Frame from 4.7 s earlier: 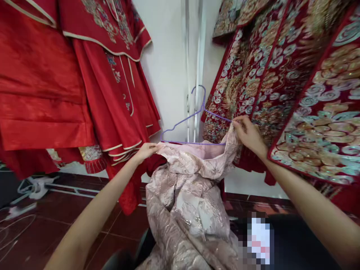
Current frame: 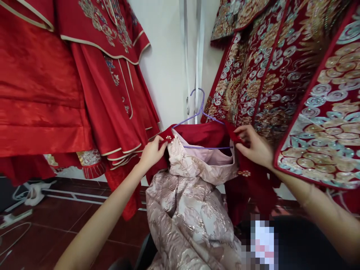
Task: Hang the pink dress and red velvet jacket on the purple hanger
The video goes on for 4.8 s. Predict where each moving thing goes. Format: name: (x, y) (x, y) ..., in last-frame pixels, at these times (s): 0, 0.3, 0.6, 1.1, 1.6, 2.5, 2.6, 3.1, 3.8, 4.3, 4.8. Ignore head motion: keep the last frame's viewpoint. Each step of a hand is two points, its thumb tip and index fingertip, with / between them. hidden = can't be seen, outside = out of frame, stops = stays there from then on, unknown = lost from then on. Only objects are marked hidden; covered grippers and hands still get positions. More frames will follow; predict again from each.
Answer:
red velvet jacket: (208, 136) (210, 144) (210, 145) (205, 160) (202, 163) (204, 162) (203, 161) (203, 157) (207, 156) (198, 158) (196, 160)
left hand: (166, 142)/(164, 141) (193, 151)/(193, 150) (191, 152)/(190, 152) (191, 151)/(190, 149) (195, 151)/(192, 148) (196, 151)/(197, 149) (198, 155)/(196, 149) (178, 162)/(189, 157) (195, 167)/(199, 158) (167, 164)/(164, 159) (171, 164)/(170, 158)
right hand: (238, 144)/(235, 134) (203, 155)/(202, 148) (200, 154)/(201, 149) (199, 151)/(197, 148) (198, 148)/(195, 145) (197, 147)/(198, 140) (201, 152)/(203, 143) (195, 175)/(199, 165) (181, 163)/(183, 156) (173, 163)/(179, 157) (174, 162)/(175, 159)

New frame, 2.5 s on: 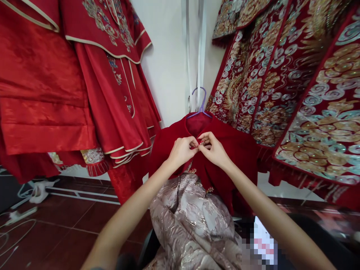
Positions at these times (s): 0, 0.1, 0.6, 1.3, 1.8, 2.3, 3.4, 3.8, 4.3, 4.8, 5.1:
red velvet jacket: (207, 161) (206, 160) (206, 156) (211, 155) (202, 157) (201, 159) (202, 157) (202, 156) (202, 157) stops
left hand: (198, 150)/(199, 148) (200, 154)/(198, 148) (180, 161)/(192, 156) (197, 166)/(201, 157) (169, 163)/(166, 158) (174, 163)/(172, 157) (171, 163)/(171, 158) (172, 180)/(171, 175) (178, 182)/(180, 176) (177, 180)/(176, 175) (180, 179)/(177, 175)
right hand: (199, 147)/(200, 139) (203, 151)/(205, 142) (197, 175)/(201, 165) (184, 163)/(186, 156) (175, 163)/(181, 156) (177, 161)/(177, 159) (180, 161)/(176, 157) (197, 180)/(197, 175) (183, 186)/(184, 182) (182, 176)/(180, 172) (182, 175)/(180, 172)

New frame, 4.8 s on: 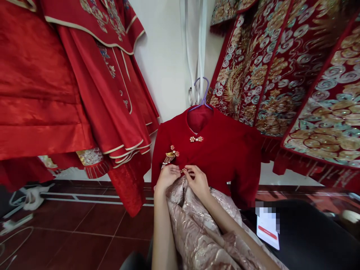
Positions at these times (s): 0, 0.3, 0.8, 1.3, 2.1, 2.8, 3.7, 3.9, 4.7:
right hand: (187, 171)/(184, 168) (186, 171)/(184, 168) (184, 170)/(183, 168) (185, 170)/(185, 168) (187, 170)/(186, 170) (188, 168)/(189, 167) (192, 171)/(191, 170) stops

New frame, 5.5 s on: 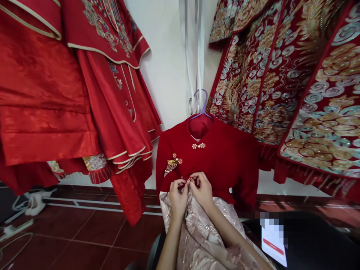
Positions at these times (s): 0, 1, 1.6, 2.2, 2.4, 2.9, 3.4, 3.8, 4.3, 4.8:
red velvet jacket: (207, 159) (207, 158) (209, 157) (208, 156) (210, 156) (215, 157) (215, 150) (222, 145) (215, 133) (262, 196)
left hand: (186, 183)/(185, 182) (178, 158)/(180, 157) (175, 153)/(180, 152) (178, 158)/(178, 156) (180, 151)/(186, 153) (201, 146)/(200, 145) (199, 145)/(198, 145) (168, 146)/(168, 133) (169, 127)/(169, 132) (169, 150)/(174, 163)
right hand: (193, 181)/(191, 178) (197, 181)/(195, 183) (197, 181)/(194, 182) (196, 182)/(194, 182) (196, 182)/(194, 182) (197, 182)/(194, 182) (206, 161)/(207, 157) (224, 153)/(233, 134) unknown

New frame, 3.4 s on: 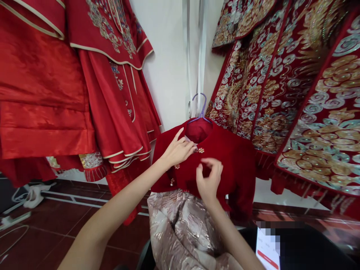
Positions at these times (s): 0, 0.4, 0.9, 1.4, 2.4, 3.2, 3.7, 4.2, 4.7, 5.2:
pink brocade dress: (186, 227) (186, 227) (186, 227) (186, 227) (194, 211) (196, 212) (194, 211) stops
red velvet jacket: (205, 156) (212, 152) (210, 137) (250, 207) (162, 181) stops
left hand: (194, 148)/(194, 148) (164, 147)/(165, 135) (167, 129)/(167, 133) (165, 151)/(170, 165) (162, 150)/(158, 157) (176, 140)/(179, 141) unknown
right hand: (200, 165)/(202, 161) (219, 159)/(229, 139) unknown

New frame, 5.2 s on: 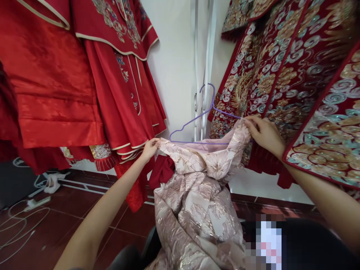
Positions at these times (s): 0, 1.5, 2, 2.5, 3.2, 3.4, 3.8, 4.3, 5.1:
red velvet jacket: (161, 170) (162, 170) (162, 172) (247, 189) (220, 129) (217, 131) (213, 130) (212, 157) (211, 159)
left hand: (164, 140)/(163, 141) (169, 158)/(170, 155) (172, 158)/(169, 157) (171, 146)/(168, 148) (160, 124)/(158, 119) (173, 139)/(173, 134) (193, 138)/(193, 133) (197, 146)/(196, 140) (202, 145)/(201, 144)
right hand: (246, 124)/(243, 120) (234, 171)/(233, 170) unknown

